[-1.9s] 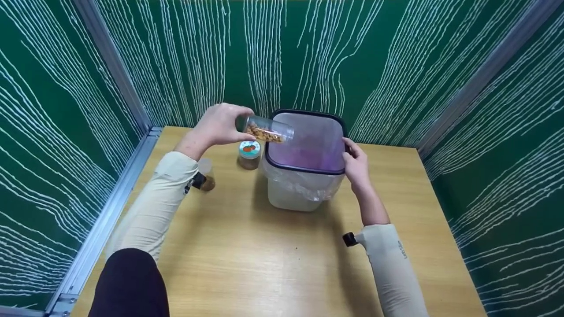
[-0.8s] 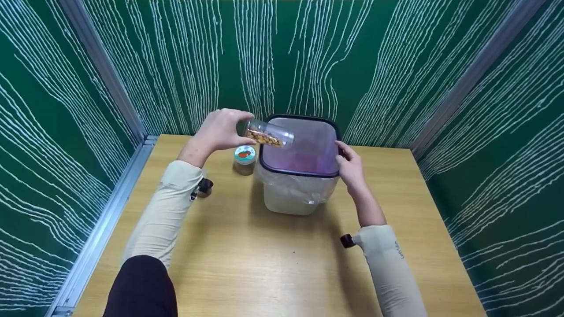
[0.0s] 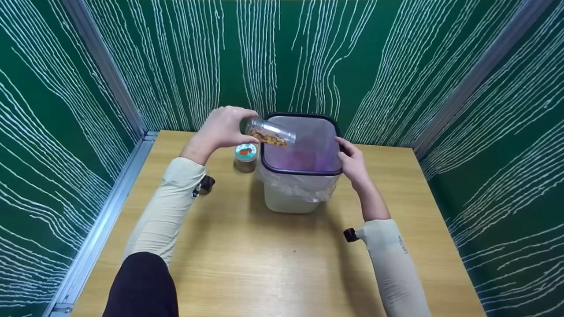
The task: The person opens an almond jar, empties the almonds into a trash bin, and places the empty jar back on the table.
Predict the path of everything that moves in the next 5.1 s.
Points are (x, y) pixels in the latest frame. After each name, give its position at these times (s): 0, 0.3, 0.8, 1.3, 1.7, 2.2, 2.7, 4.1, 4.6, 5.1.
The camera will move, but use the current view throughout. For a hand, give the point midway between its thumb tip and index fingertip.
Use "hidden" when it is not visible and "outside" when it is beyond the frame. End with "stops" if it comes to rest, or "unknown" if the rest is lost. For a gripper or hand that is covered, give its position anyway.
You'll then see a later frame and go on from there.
clear plastic almond jar: (270, 133) (270, 133) (269, 132) (268, 132) (268, 132) (268, 132) (268, 133) (277, 132) (262, 125) (243, 133)
left hand: (270, 130) (271, 129) (270, 129) (270, 127) (270, 126) (272, 125) (272, 125) (278, 122) (257, 129) (245, 141)

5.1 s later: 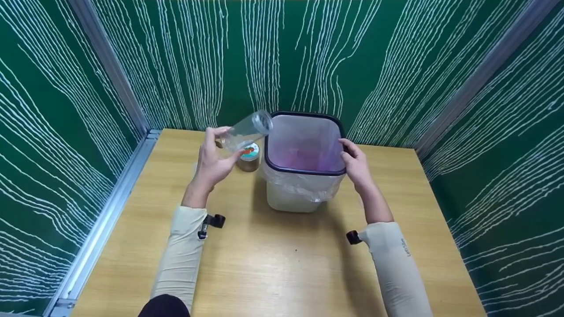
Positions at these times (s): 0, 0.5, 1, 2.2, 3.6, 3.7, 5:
clear plastic almond jar: (246, 132) (228, 140) (224, 155) (228, 165) (237, 167) (238, 168) (240, 180)
left hand: (248, 139) (238, 147) (238, 159) (244, 168) (251, 172) (251, 173) (254, 185)
right hand: (352, 145) (351, 145) (351, 145) (374, 157) (347, 202) (346, 203) (337, 210)

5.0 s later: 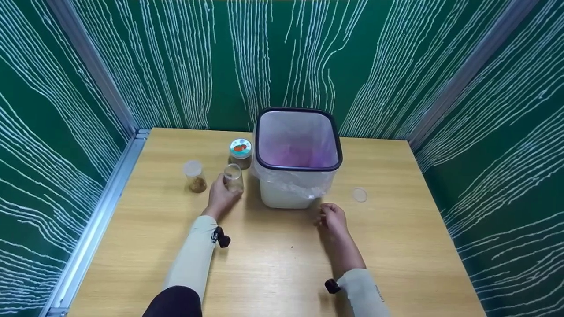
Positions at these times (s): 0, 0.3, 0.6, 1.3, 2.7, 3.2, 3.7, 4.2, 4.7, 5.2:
clear plastic almond jar: (195, 177) (195, 177) (195, 177) (195, 177) (194, 175) (193, 178) (202, 189) (220, 194) (236, 196) (255, 193)
translucent white screw lid: (193, 168) (193, 168) (193, 168) (193, 168) (192, 168) (191, 172) (202, 182) (221, 186) (242, 187) (266, 187)
left hand: (247, 183) (248, 184) (247, 186) (222, 188) (209, 178) (210, 182) (218, 189) (235, 194) (248, 197) (265, 194)
right hand: (332, 205) (333, 206) (333, 207) (328, 212) (319, 223) (318, 224) (317, 221) (319, 213) (325, 207) (330, 193)

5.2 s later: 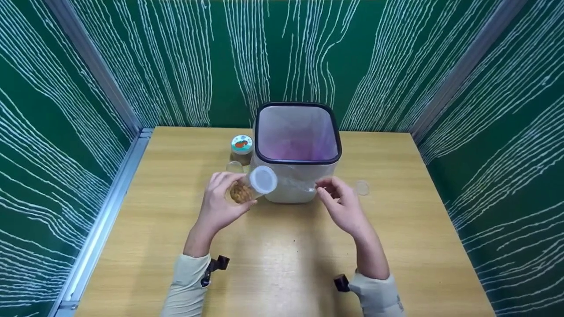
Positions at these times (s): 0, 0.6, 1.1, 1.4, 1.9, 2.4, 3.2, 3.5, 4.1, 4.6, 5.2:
clear plastic almond jar: (252, 186) (282, 186) (289, 192) (290, 192) (288, 193) (288, 195) (290, 199) stops
translucent white screw lid: (264, 180) (299, 183) (309, 192) (314, 192) (312, 192) (313, 196) (315, 200) (313, 203) (315, 206) (314, 201) (315, 199)
left hand: (265, 188) (288, 185) (295, 189) (298, 191) (296, 192) (297, 195) (299, 197) (300, 201) (296, 201) stops
right hand: (329, 185) (318, 187) (317, 192) (323, 190) (319, 188) (320, 194) (320, 198) (318, 201) (320, 204) (326, 193) (324, 195)

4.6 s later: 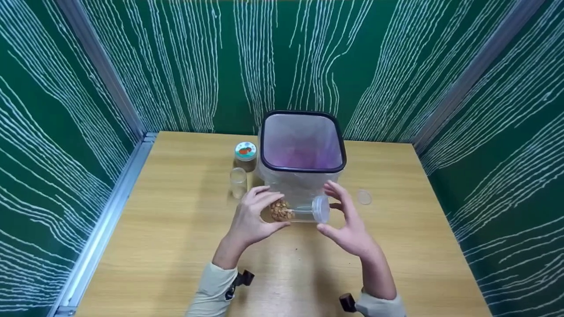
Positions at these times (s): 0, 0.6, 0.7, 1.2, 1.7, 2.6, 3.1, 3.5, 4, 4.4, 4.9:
translucent white screw lid: (321, 210) (321, 207) (321, 208) (319, 210) (319, 211) (315, 212) (313, 211) (312, 213) stops
right hand: (332, 202) (329, 203) (330, 205) (330, 205) (337, 198) (323, 209) (326, 204) (325, 212) (321, 213) (322, 217) (325, 209)

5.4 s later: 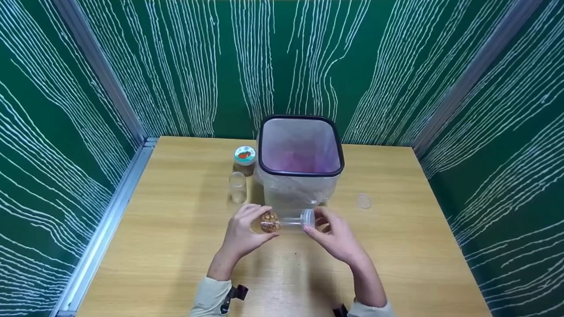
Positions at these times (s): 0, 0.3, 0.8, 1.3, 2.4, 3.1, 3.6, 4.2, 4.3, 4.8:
translucent white screw lid: (308, 220) (309, 223) (309, 221) (310, 222) (315, 229) (326, 222) (333, 221) (349, 222) (352, 221) (360, 220)
right hand: (317, 219) (318, 222) (321, 214) (319, 220) (324, 229) (335, 220) (343, 220) (359, 219) (362, 218) (370, 217)

